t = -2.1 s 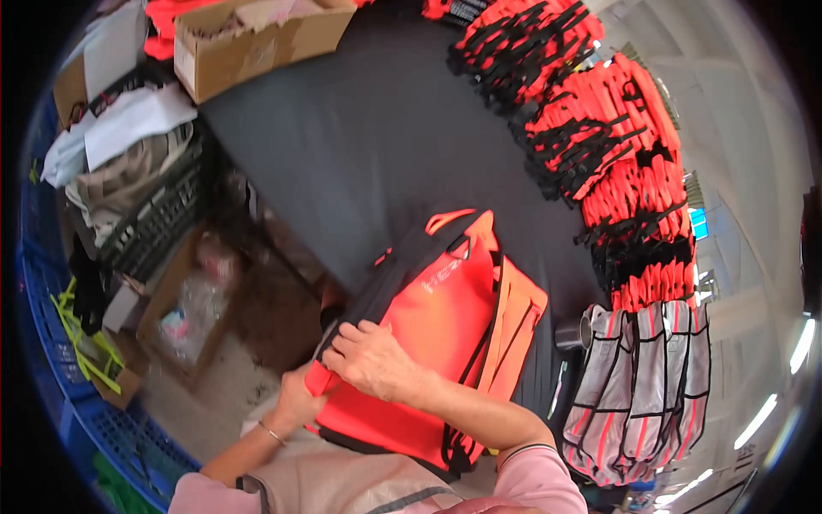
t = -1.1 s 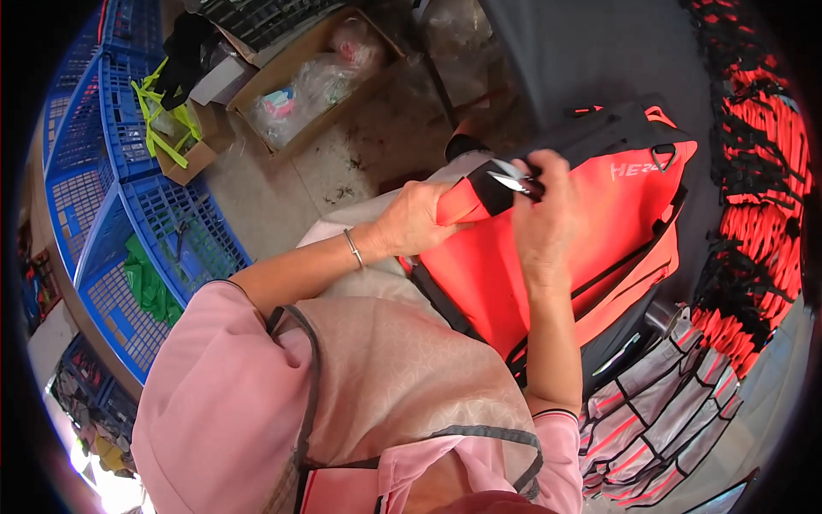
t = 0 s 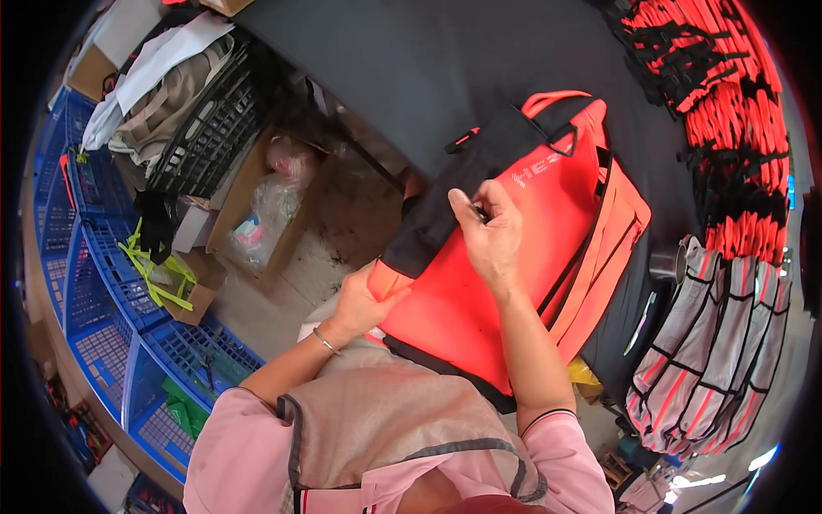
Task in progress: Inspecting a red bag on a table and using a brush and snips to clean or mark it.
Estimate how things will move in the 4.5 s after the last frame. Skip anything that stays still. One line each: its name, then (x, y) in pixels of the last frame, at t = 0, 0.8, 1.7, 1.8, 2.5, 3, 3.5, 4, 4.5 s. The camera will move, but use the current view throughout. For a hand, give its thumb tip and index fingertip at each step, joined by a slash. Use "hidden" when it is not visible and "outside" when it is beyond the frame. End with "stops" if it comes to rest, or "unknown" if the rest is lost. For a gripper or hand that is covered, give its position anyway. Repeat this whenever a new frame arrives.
red and black backpack: (514, 251) (510, 240) (509, 237) (508, 236) (487, 244) (486, 239) (497, 249) (502, 254) (465, 216)
orange-handled thread snips: (480, 211) (525, 213) (563, 135) (555, 134) (556, 148) (503, 187) (463, 195) (497, 188) (643, 258)
left hand: (408, 290)/(401, 263) (448, 145)/(447, 135) (497, 139)/(481, 118) (498, 141)/(481, 118) (500, 151)/(477, 117) (398, 228)/(390, 207) (401, 193)/(405, 197) (381, 277)/(369, 244) (315, 230)/(315, 199)
right hand: (454, 193)/(472, 211) (498, 192)/(501, 206) (538, 136)/(560, 141) (533, 136)/(556, 141) (545, 139)/(555, 145) (478, 178)/(518, 143) (440, 185)/(466, 185) (458, 175)/(470, 177) (632, 253)/(635, 251)

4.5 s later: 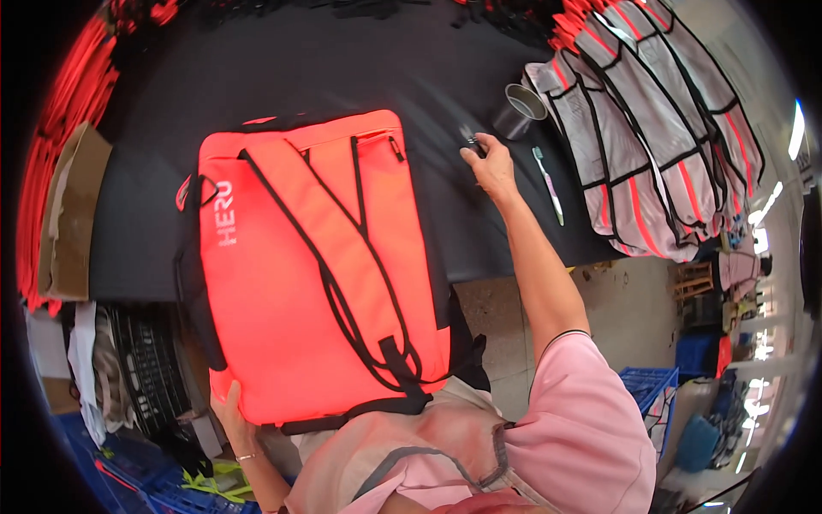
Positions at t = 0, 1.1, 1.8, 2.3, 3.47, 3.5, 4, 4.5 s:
red and black backpack: (321, 270) (248, 256) (251, 256) (281, 271) (270, 294) stops
orange-handled thread snips: (474, 143) (486, 163) stops
white and green toothbrush: (548, 186) (535, 106) (552, 108) (567, 117) (316, 184) (316, 181) (331, 197) (374, 225)
left hand: (237, 381)/(224, 361) (142, 263)/(126, 230) (326, 332)/(339, 276) (361, 358)/(383, 308) (296, 230)/(289, 211) (295, 230)/(289, 211) (289, 232)/(286, 208) (288, 232)/(282, 211)
right hand: (469, 146)/(476, 138) (554, 106)/(557, 104) (565, 114)/(569, 112) (580, 134)/(579, 133) (352, 197)/(339, 187) (354, 198)/(340, 187) (373, 208)/(360, 199) (409, 221)/(397, 218)

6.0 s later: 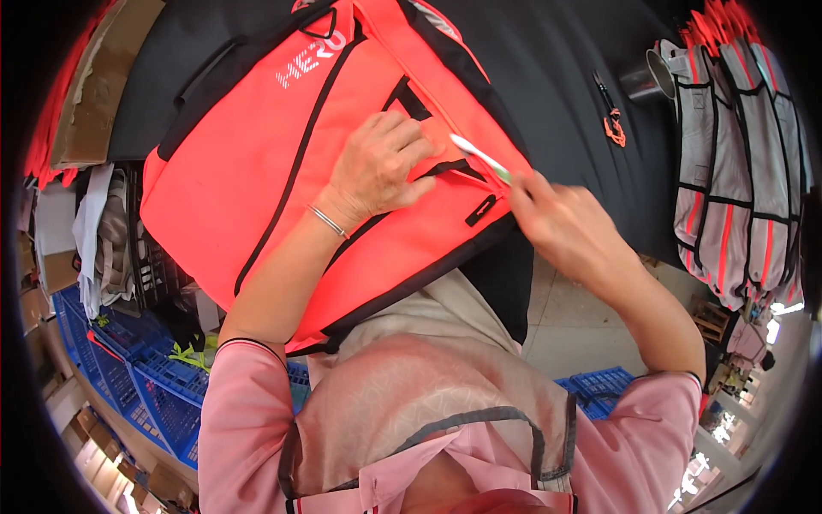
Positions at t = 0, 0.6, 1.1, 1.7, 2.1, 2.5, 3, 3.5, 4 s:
red and black backpack: (327, 167) (326, 164) (323, 165) (334, 165) (332, 172) (340, 155) (330, 99) (347, 118) (148, 129)
white and green toothbrush: (491, 163) (447, 102) (395, 48) (414, 51) (517, 218) (562, 189) (647, 162) (648, 173) (648, 173)
left hand: (423, 174)/(426, 152) (421, 177)/(435, 151) (423, 189)/(437, 162) (436, 194)/(442, 167) (426, 182)/(433, 161) (417, 181)/(427, 158) outside (247, 78)/(202, 85) (63, 241)/(76, 231)
right hand: (536, 212)/(527, 191) (492, 151)/(482, 133) (431, 90)/(421, 73) (465, 89)/(461, 75) (569, 259)/(563, 245) (603, 233)/(598, 212) (649, 188)/(652, 177) (506, 94)/(521, 90) outside

